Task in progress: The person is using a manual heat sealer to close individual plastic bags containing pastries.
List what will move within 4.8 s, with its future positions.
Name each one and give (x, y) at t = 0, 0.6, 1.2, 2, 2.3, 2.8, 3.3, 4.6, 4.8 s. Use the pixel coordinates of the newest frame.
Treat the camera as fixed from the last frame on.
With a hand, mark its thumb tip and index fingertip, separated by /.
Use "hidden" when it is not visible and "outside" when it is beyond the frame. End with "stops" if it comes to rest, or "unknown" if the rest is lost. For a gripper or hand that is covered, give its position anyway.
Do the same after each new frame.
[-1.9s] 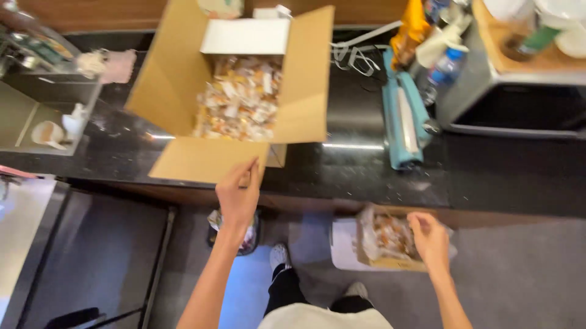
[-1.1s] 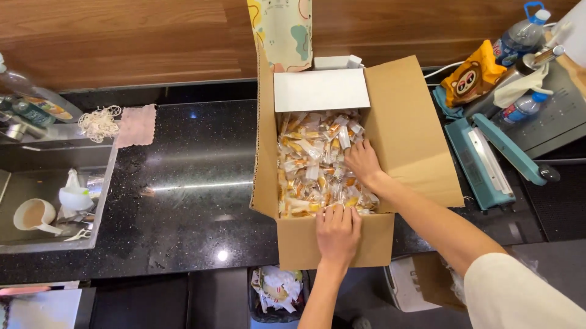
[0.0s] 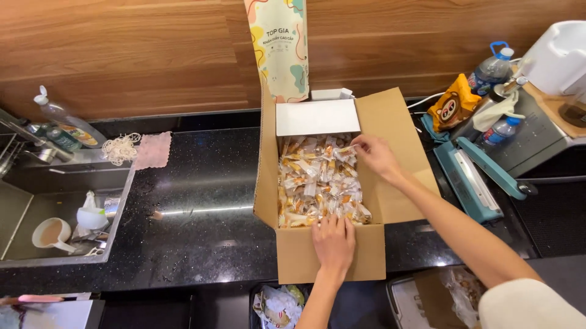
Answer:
small pastry in plastic bag: (346, 151) (571, 270) outside outside outside outside (511, 215) (468, 190) (467, 190)
left hand: (346, 219)/(345, 225) (577, 265)/(562, 250) outside outside outside outside (527, 217)/(505, 209) (478, 190)/(467, 184) (477, 191)/(467, 184)
right hand: (353, 147)/(350, 147) (584, 272)/(584, 247) outside outside outside outside (524, 204)/(527, 202) (497, 199)/(502, 200) (496, 200)/(501, 201)

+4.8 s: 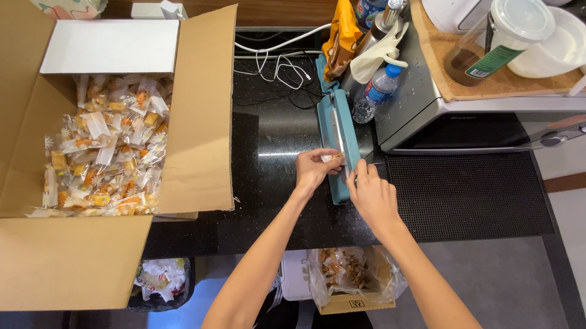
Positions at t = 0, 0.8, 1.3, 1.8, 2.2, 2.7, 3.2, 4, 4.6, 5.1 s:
small pastry in plastic bag: (333, 159) (332, 158) (331, 160) (335, 159) (334, 162) (341, 216) (358, 257) (368, 290) (364, 302) (373, 314)
teal manual heat sealer: (338, 143) (337, 140) (336, 140) (337, 142) (337, 144) (348, 159) stops
left hand: (341, 161)/(336, 150) (341, 160)/(335, 149) (333, 157)/(325, 150) (333, 158)/(325, 157) (328, 157)/(324, 159) (331, 219)/(324, 212) (343, 257)/(337, 248) (349, 284)/(341, 277) (338, 286)/(338, 283) (339, 304)/(319, 261)
right hand: (354, 174)/(359, 176) (352, 174)/(356, 177) (351, 172)/(356, 177) (349, 176)/(356, 177) (350, 179)/(356, 173) (375, 212)/(375, 201) (379, 261)/(375, 262) (408, 291)/(393, 287) (390, 315)/(389, 315) (396, 320)/(388, 317)

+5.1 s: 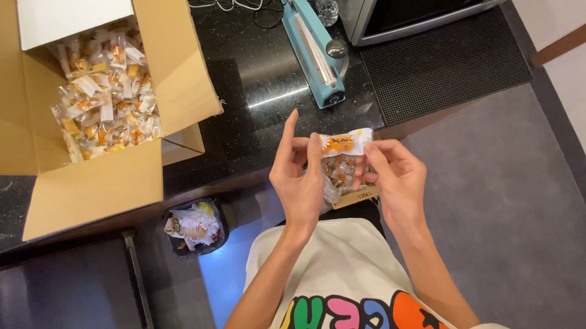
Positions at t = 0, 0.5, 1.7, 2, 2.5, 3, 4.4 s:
small pastry in plastic bag: (344, 143) (343, 151) (359, 178) (361, 177) (353, 178) (359, 172) hidden
left hand: (313, 138)/(290, 112) (316, 149)/(320, 144) (326, 203)/(348, 200) (332, 199)/(349, 201) (338, 184)/(333, 176) (337, 197)/(335, 186) (362, 256)/(347, 252)
right hand: (366, 147)/(360, 149) (371, 153)/(367, 161) (402, 152)/(379, 144) (396, 150)/(388, 151) (370, 169)/(366, 167) (370, 168)/(370, 168) (325, 250)/(328, 252)

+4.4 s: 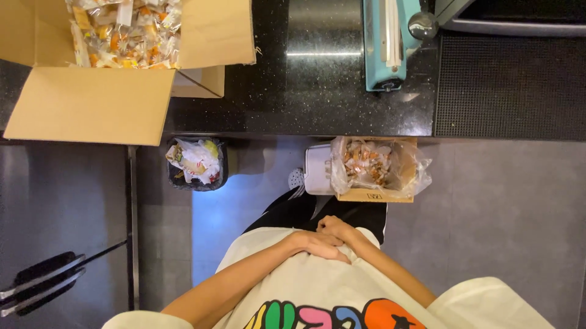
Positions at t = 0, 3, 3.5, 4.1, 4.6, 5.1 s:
small pastry in plastic bag: hidden hidden hidden outside (343, 29) (569, 84)
left hand: (353, 261)/(338, 248) (153, 59)/(162, 78) outside outside (339, 3)/(356, 12) outside

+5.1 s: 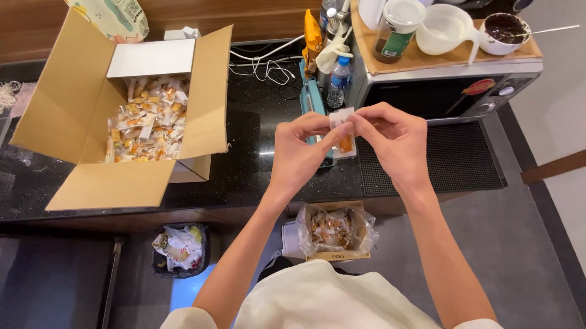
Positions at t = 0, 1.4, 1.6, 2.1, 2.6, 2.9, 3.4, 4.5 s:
small pastry in plastic bag: (343, 134) (331, 135) (313, 123) (289, 126) (305, 124) stops
left hand: (351, 129)/(349, 123) (342, 122)/(340, 118) (322, 120)/(316, 115) (292, 125)/(289, 122) (309, 123)/(305, 122) (314, 123)/(310, 122) (315, 124)/(310, 122) (309, 120)/(309, 120)
right hand: (351, 117)/(349, 116) (331, 111)/(331, 109) (320, 108)/(322, 105) (318, 113)/(322, 110) (319, 130)/(325, 128) (321, 133)/(326, 130) (320, 136)/(325, 133) (319, 140)/(324, 140)

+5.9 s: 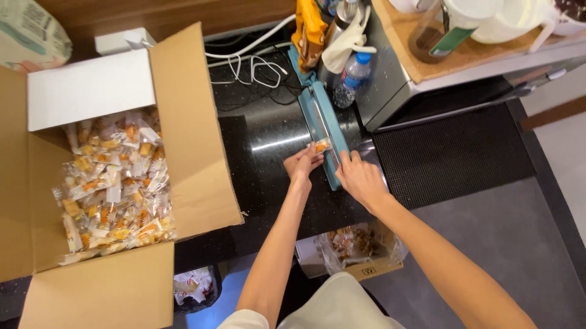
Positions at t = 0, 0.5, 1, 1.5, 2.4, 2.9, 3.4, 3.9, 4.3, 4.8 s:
small pastry in plastic bag: (321, 145) (309, 165) (361, 243) hidden hidden hidden hidden hidden hidden hidden
small pastry in plastic bag: hidden hidden hidden hidden hidden hidden hidden (114, 170) (189, 190) (307, 223)
teal manual heat sealer: (323, 133) (330, 141) (338, 140) stops
left hand: (314, 142)/(314, 148) (298, 164)/(295, 167) (358, 249)/(344, 241) (326, 256)/(335, 274) (19, 206)/(39, 243) (60, 186)/(50, 212) outside (1, 193)/(20, 187) (192, 187)/(184, 172) (315, 221)/(308, 210)
right hand: (340, 166)/(345, 162) (346, 168)/(355, 146) (370, 229)/(366, 224) (385, 239)/(384, 244) (263, 144)/(278, 168) (47, 53)/(78, 87) (136, 193)/(110, 191) (113, 170)/(107, 170) (185, 174)/(187, 168) (306, 202)/(303, 189)

